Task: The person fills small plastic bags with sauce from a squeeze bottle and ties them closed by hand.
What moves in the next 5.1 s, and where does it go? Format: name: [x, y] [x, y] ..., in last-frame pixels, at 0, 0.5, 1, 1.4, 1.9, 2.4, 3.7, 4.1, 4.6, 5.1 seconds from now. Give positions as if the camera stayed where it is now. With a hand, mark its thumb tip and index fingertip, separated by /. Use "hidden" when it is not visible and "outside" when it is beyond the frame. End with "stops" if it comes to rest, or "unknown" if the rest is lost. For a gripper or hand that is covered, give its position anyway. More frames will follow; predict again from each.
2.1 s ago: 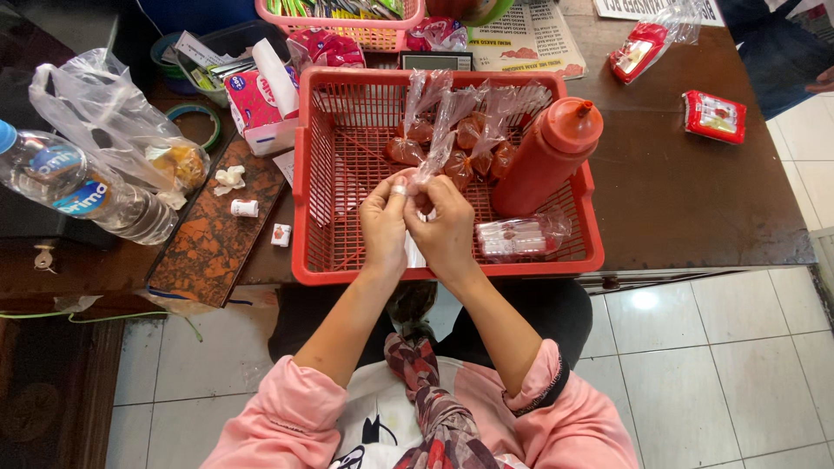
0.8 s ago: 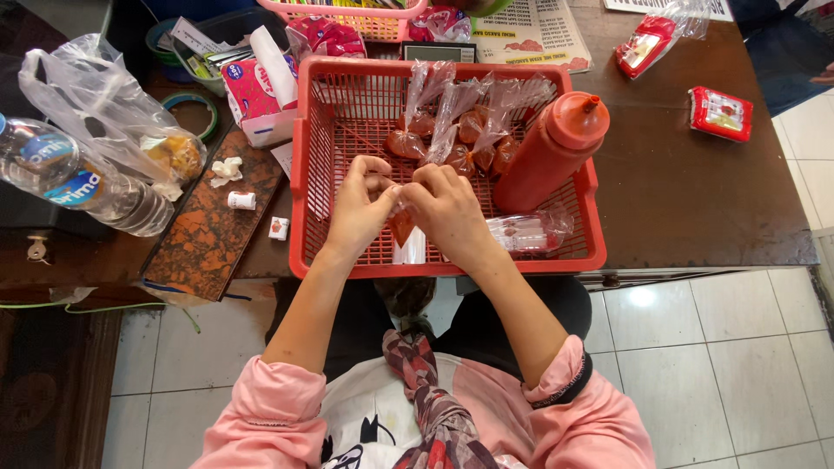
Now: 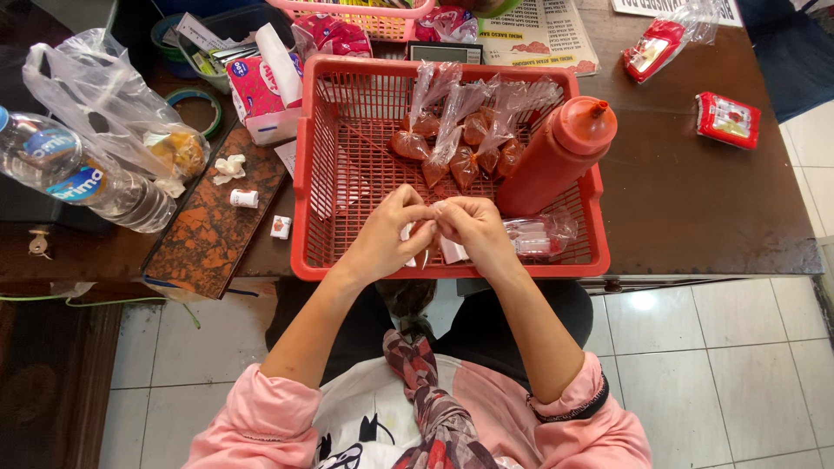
small clear plastic sauce bag: [422, 232] [421, 220] [397, 180] [382, 181] [390, 112] [374, 136] stops
small clear plastic sauce bag: hidden hidden hidden hidden hidden hidden [417, 169] [410, 190] [410, 176] [407, 210]
left hand: [434, 226]/[437, 221] [432, 222]/[436, 220] [406, 182]/[412, 188] [380, 173]/[383, 163] [382, 187]/[378, 171] [389, 191]/[388, 176] [379, 163]/[385, 153] [381, 172]/[376, 164] [388, 173]/[381, 184] [400, 206]/[392, 221]
right hand: [437, 203]/[448, 231] [458, 169]/[468, 203] [391, 192]/[400, 170] [373, 195]/[361, 165] [381, 124]/[385, 108] [412, 227]/[405, 222] [454, 151]/[459, 169] [443, 171]/[452, 186] [440, 160]/[452, 154] [415, 191]/[419, 183]

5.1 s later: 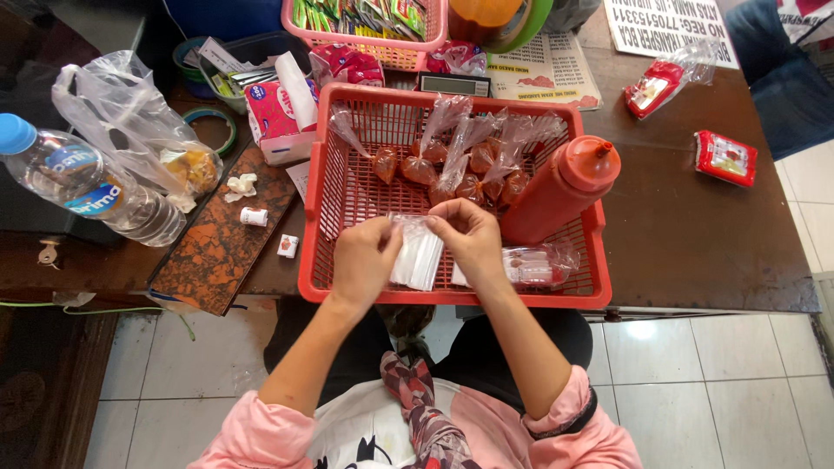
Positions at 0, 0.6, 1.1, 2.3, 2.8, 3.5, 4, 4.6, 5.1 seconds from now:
small clear plastic sauce bag: [414, 237] [408, 222] [422, 236] [434, 231] [418, 229] [419, 235] [419, 226] [436, 228] [472, 240]
left hand: [407, 233]/[399, 247] [388, 225]/[385, 224] [397, 225]/[397, 207] [438, 256]/[427, 209] [403, 236]/[392, 194] [404, 233]/[394, 203] [392, 220]/[394, 217] [422, 222]/[429, 208] [464, 227]/[465, 226]
right hand: [423, 220]/[427, 212] [421, 234]/[419, 236] [449, 225]/[440, 212] [433, 227]/[455, 213] [428, 235]/[442, 213] [444, 241]/[450, 219] [407, 250]/[406, 244] [447, 248]/[428, 241] [507, 229]/[547, 235]

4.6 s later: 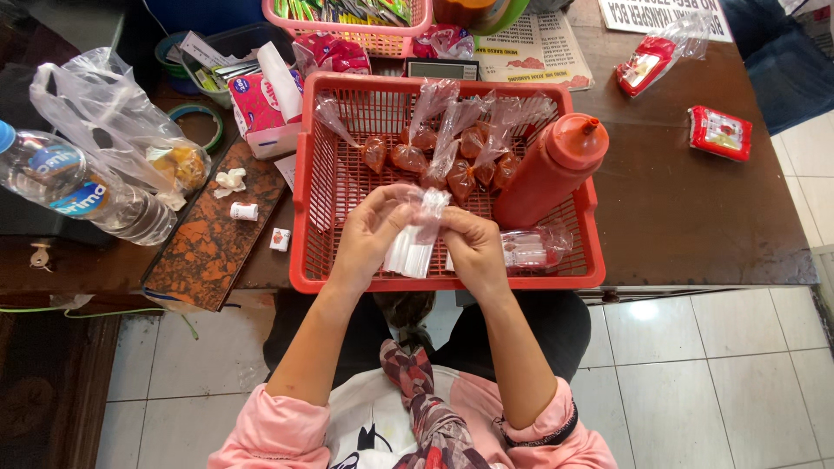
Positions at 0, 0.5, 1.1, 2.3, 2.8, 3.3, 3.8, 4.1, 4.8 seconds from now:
small clear plastic sauce bag: [425, 214] [464, 226] [443, 217] [398, 214] [400, 216] [402, 222] [432, 203] [445, 211] [446, 208]
red squeeze bottle: [550, 172] [550, 172] [536, 174] [516, 169] [516, 169] [510, 177] [526, 159] [552, 172] [554, 172]
left hand: [411, 209]/[418, 194] [455, 212]/[457, 212] [434, 202]/[436, 205] [377, 200]/[384, 198] [376, 200]/[384, 201] [382, 198]/[390, 199] [414, 184]/[429, 188] [433, 193]/[440, 193] [454, 202]/[440, 196]
right hand: [437, 233]/[417, 227] [497, 212]/[537, 216] [504, 195]/[565, 144] [493, 188]/[462, 159] [491, 184]/[463, 160] [493, 192]/[465, 164] [501, 192]/[542, 133] [520, 191]/[581, 150] [475, 210]/[465, 205]

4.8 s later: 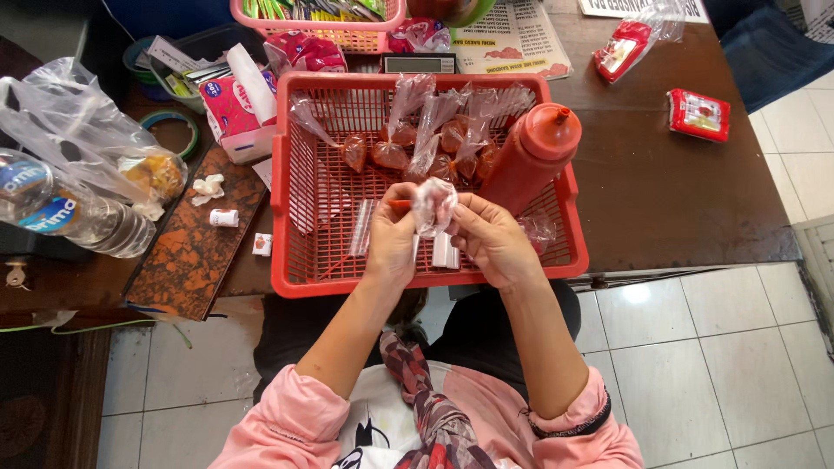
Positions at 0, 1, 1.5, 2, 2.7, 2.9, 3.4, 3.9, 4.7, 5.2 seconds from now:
small clear plastic sauce bag: [425, 206] [408, 199] [413, 240] [379, 239] [411, 177] [379, 224] [394, 184] [381, 216] [405, 221] [408, 231]
left hand: [432, 200]/[418, 194] [427, 171]/[402, 119] [420, 210]/[440, 239] [392, 216]/[409, 223] [398, 166]/[390, 167] [396, 235]/[397, 228] [383, 173]/[393, 164] [394, 183]/[396, 189] [405, 206]/[406, 204] [414, 231]/[411, 230]
right hand: [452, 208]/[443, 202] [403, 202]/[411, 184] [449, 79]/[449, 112] [355, 260]/[331, 177] [385, 207]/[389, 230] [398, 191]/[418, 215] [388, 187]/[386, 178] [397, 195]/[394, 187] [411, 175]/[404, 208] [451, 163]/[441, 195]

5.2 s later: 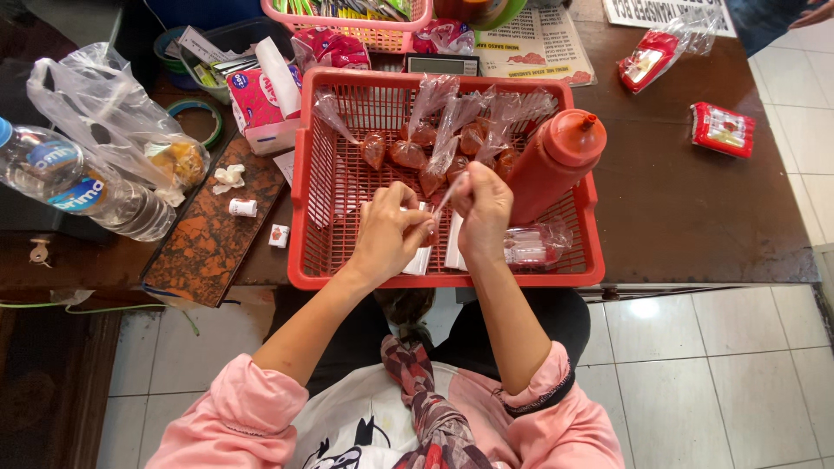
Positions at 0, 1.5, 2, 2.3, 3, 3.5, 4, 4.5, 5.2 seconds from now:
small clear plastic sauce bag: [425, 228] [386, 126] stops
small clear plastic bag: hidden hidden [433, 196] [396, 185] [402, 178] [425, 155] [429, 161] [416, 159] [432, 147]
left hand: [431, 228]/[428, 227] [401, 185]/[396, 172] [430, 205]/[429, 183] [399, 157]/[395, 161] [389, 149]/[381, 150] [428, 174]/[422, 173] [424, 166]/[416, 171] [384, 165]/[389, 126] [416, 171]/[420, 131]
right hand: [474, 162]/[462, 193] [415, 217]/[424, 197] [430, 170]/[425, 164] [429, 174]/[429, 169] [438, 162]/[441, 164] [415, 189]/[429, 181] [438, 168]/[437, 155] [435, 161]/[443, 154] [425, 173]/[442, 145]

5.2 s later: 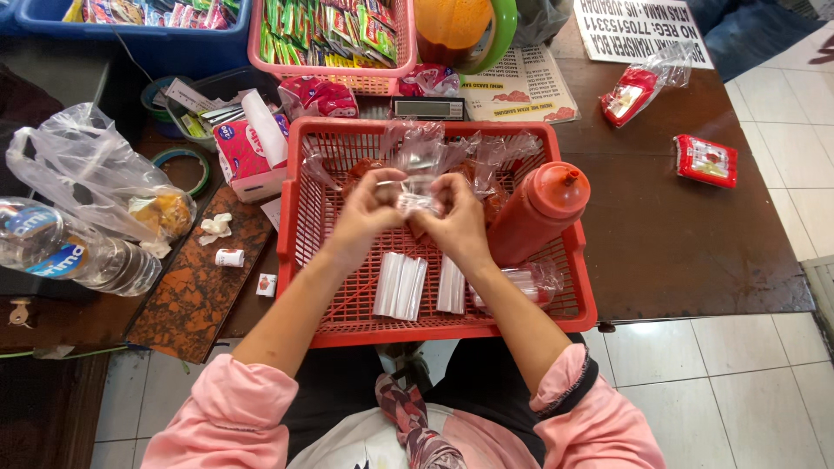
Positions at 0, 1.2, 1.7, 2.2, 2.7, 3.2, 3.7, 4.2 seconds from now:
small clear plastic bag: [417, 195] [418, 200] [403, 193] [411, 202] [405, 201] [408, 192] [416, 200] [454, 253]
left hand: [402, 220]/[405, 180] [406, 200]/[397, 175] [374, 200]/[382, 176] [390, 186]/[393, 176] [384, 202]/[383, 160] [379, 199]/[386, 180] [397, 185]/[406, 188] [449, 237]/[450, 234]
right hand: [411, 220]/[427, 192] [424, 207]/[433, 178] [423, 210]/[431, 175] [404, 217]/[424, 180] [425, 218]/[427, 190] [395, 218]/[399, 219] [419, 217]/[409, 211] [439, 266]/[443, 257]

